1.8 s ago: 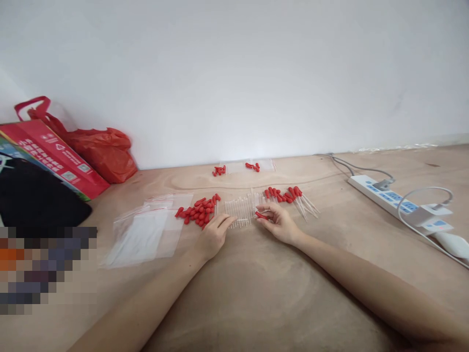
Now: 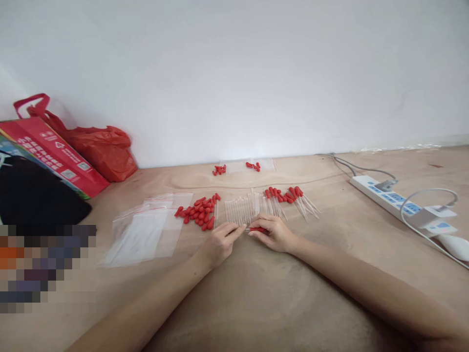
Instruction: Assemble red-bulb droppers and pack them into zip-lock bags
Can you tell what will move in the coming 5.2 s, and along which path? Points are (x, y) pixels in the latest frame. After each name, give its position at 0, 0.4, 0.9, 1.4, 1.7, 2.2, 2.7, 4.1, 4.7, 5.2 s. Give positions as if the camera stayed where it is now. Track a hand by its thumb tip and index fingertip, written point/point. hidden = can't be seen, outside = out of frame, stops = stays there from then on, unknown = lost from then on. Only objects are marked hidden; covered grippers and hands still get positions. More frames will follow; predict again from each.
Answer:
red rubber bulb: (257, 230) (256, 219) (309, 179) (296, 189) hidden hidden hidden hidden hidden hidden
clear glass dropper tube: (244, 230) (242, 224) (303, 192) (307, 203) hidden hidden hidden hidden hidden hidden
red rubber bulb: hidden hidden hidden hidden hidden (288, 195) (288, 186) (257, 223) (258, 230) (256, 232)
clear glass dropper tube: hidden hidden hidden hidden hidden hidden (224, 210) (243, 224) (246, 230) (245, 232)
left hand: (235, 233)/(250, 227) (235, 229)/(246, 220) (226, 218)/(227, 210) (225, 218)/(225, 213) (225, 218)/(222, 211) (224, 217)/(221, 213) (225, 210)/(221, 212) (234, 225)/(243, 224) (234, 230)/(247, 230) (237, 232)/(248, 231)
right hand: (252, 235)/(249, 233) (249, 225)/(248, 223) (305, 171)/(305, 171) (292, 188)/(293, 186) (288, 202)/(291, 197) (290, 200)/(292, 200) (288, 190)/(290, 190) (256, 227)/(250, 224) (255, 235)/(250, 234) (253, 236)/(245, 233)

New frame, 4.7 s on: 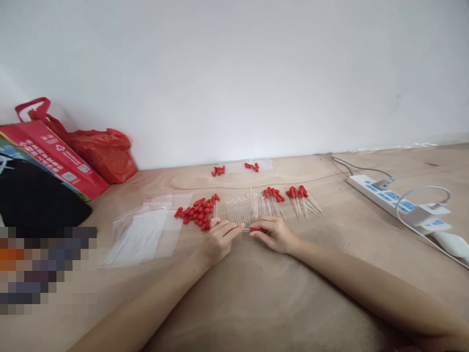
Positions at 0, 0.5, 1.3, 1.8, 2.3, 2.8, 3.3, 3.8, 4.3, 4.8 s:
red rubber bulb: (256, 230) (254, 232) (293, 181) hidden hidden hidden hidden hidden hidden hidden
clear glass dropper tube: (244, 230) (243, 232) (294, 199) hidden hidden hidden hidden hidden hidden hidden
red rubber bulb: hidden hidden hidden (280, 196) (282, 195) (266, 219) (259, 227) (258, 225) (258, 229) (260, 232)
clear glass dropper tube: hidden hidden hidden hidden hidden (229, 204) (244, 225) (244, 225) (245, 229) (247, 231)
left hand: (233, 230)/(245, 230) (235, 232)/(246, 231) (223, 216)/(220, 207) (217, 223)/(212, 214) (220, 211)/(214, 209) (225, 206)/(224, 210) (230, 227)/(241, 223) (232, 228)/(242, 225) (232, 230)/(246, 227) (232, 234)/(251, 229)
right hand: (253, 234)/(248, 233) (251, 236)/(244, 233) (288, 185)/(288, 183) (283, 196)/(284, 196) (284, 200)/(285, 203) (275, 223)/(269, 221) (259, 231)/(258, 232) (257, 229)/(251, 228) (258, 232)/(253, 232) (258, 236)/(253, 234)

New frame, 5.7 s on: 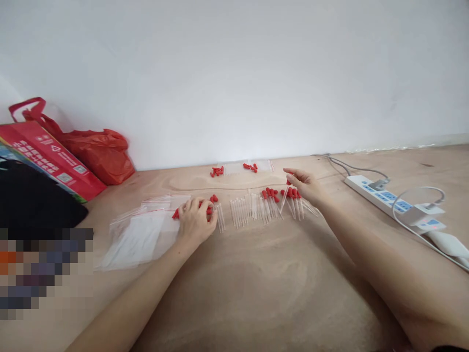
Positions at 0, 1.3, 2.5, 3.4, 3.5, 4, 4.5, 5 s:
red rubber bulb: hidden (276, 187) (254, 222) (256, 232) (255, 233) (253, 234) (276, 184) (289, 186)
clear glass dropper tube: hidden (220, 213) (241, 223) (244, 232) (244, 233) (244, 233) (257, 198) (290, 204)
left hand: (214, 211)/(211, 208) (216, 215)/(213, 215) (230, 226)/(240, 224) (231, 234)/(246, 232) (231, 234)/(246, 232) (235, 235)/(246, 233) (222, 219)/(221, 207) (224, 225)/(218, 222)
right hand: (286, 177)/(282, 172) (277, 193)/(278, 193) (255, 226)/(248, 223) (253, 237)/(248, 235) (252, 238)/(248, 236) (250, 238)/(247, 235) (271, 189)/(272, 184) (286, 190)/(284, 182)

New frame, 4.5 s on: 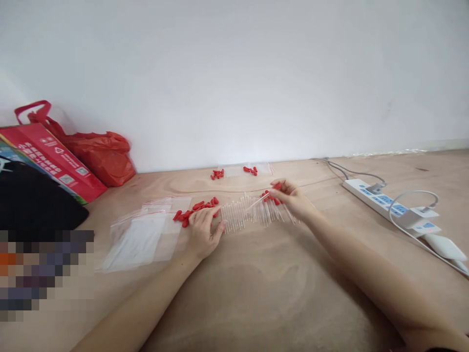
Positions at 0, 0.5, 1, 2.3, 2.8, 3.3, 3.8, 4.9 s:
red rubber bulb: (276, 187) (289, 190) hidden hidden hidden hidden hidden hidden
clear glass dropper tube: (258, 200) (290, 207) hidden hidden hidden hidden hidden hidden
red rubber bulb: hidden hidden (281, 199) (261, 224) (262, 223) (255, 228) stops
clear glass dropper tube: hidden hidden hidden (227, 211) (237, 215) (241, 227) (245, 232) (243, 234)
left hand: (223, 222)/(222, 209) (225, 227)/(219, 225) (226, 230)/(221, 227) (225, 211)/(221, 217) (235, 217)/(236, 218) (235, 229)/(240, 229) (236, 233)/(245, 232) (241, 235)/(247, 233)
right hand: (271, 192)/(272, 187) (285, 193)/(284, 186) (277, 203)/(278, 202) (268, 230)/(260, 225) (262, 227)/(260, 223) (258, 231)/(248, 226) (257, 234)/(251, 234) (252, 237)/(248, 232)

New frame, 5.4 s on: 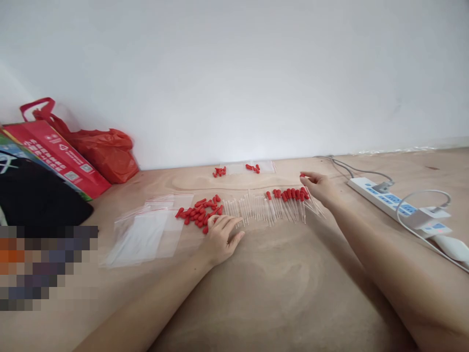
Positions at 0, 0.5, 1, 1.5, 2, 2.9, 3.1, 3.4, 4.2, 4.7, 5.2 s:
red rubber bulb: (305, 176) (305, 187) hidden hidden hidden hidden hidden hidden hidden hidden hidden
red rubber bulb: hidden hidden hidden hidden hidden (219, 212) (219, 210) (232, 225) (233, 226) (237, 233) (236, 237)
clear glass dropper tube: hidden hidden hidden hidden hidden (280, 209) (276, 206) (247, 224) (246, 226) (247, 231) (248, 235)
left hand: (240, 232)/(243, 222) (241, 233)/(243, 229) (238, 229)/(239, 228) (237, 209)/(231, 206) (242, 207)/(235, 206) (221, 218)/(215, 219) (223, 213)/(219, 215) (237, 227)/(234, 224) (236, 227)/(238, 226) (239, 233)/(240, 234) (241, 238)/(241, 241)
right hand: (300, 178)/(299, 175) (300, 187)/(302, 184) (287, 206)/(289, 212) (285, 206)/(285, 206) (282, 201)/(286, 202) (285, 199)/(288, 201) (274, 201)/(275, 203) (258, 228)/(250, 225) (257, 232)/(251, 229) (257, 231)/(251, 231) (254, 236)/(252, 241)

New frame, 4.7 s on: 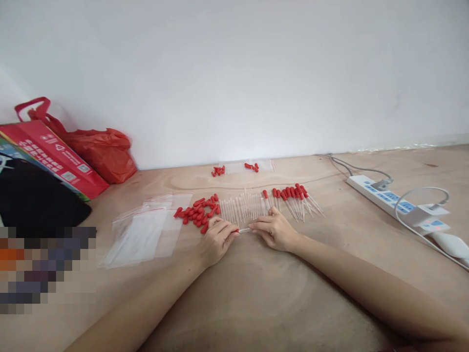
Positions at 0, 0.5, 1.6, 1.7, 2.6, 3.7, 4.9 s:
red rubber bulb: (235, 232) (235, 236) (287, 194) (286, 194) hidden hidden hidden
clear glass dropper tube: (246, 230) (247, 234) (294, 213) (294, 214) hidden hidden hidden
red rubber bulb: hidden hidden hidden hidden (210, 205) (232, 228) (236, 232)
clear glass dropper tube: hidden hidden hidden hidden (269, 207) (251, 223) (247, 231)
left hand: (238, 232)/(239, 233) (240, 237)/(240, 240) (233, 227)/(235, 218) (232, 228)/(235, 219) (210, 207)/(211, 204) (235, 229)/(237, 227) (237, 232)/(239, 234)
right hand: (256, 230)/(250, 230) (253, 235)/(251, 240) (286, 198)/(285, 197) (286, 200)/(285, 199) (266, 195)/(273, 199) (257, 226)/(259, 227) (254, 233)/(255, 235)

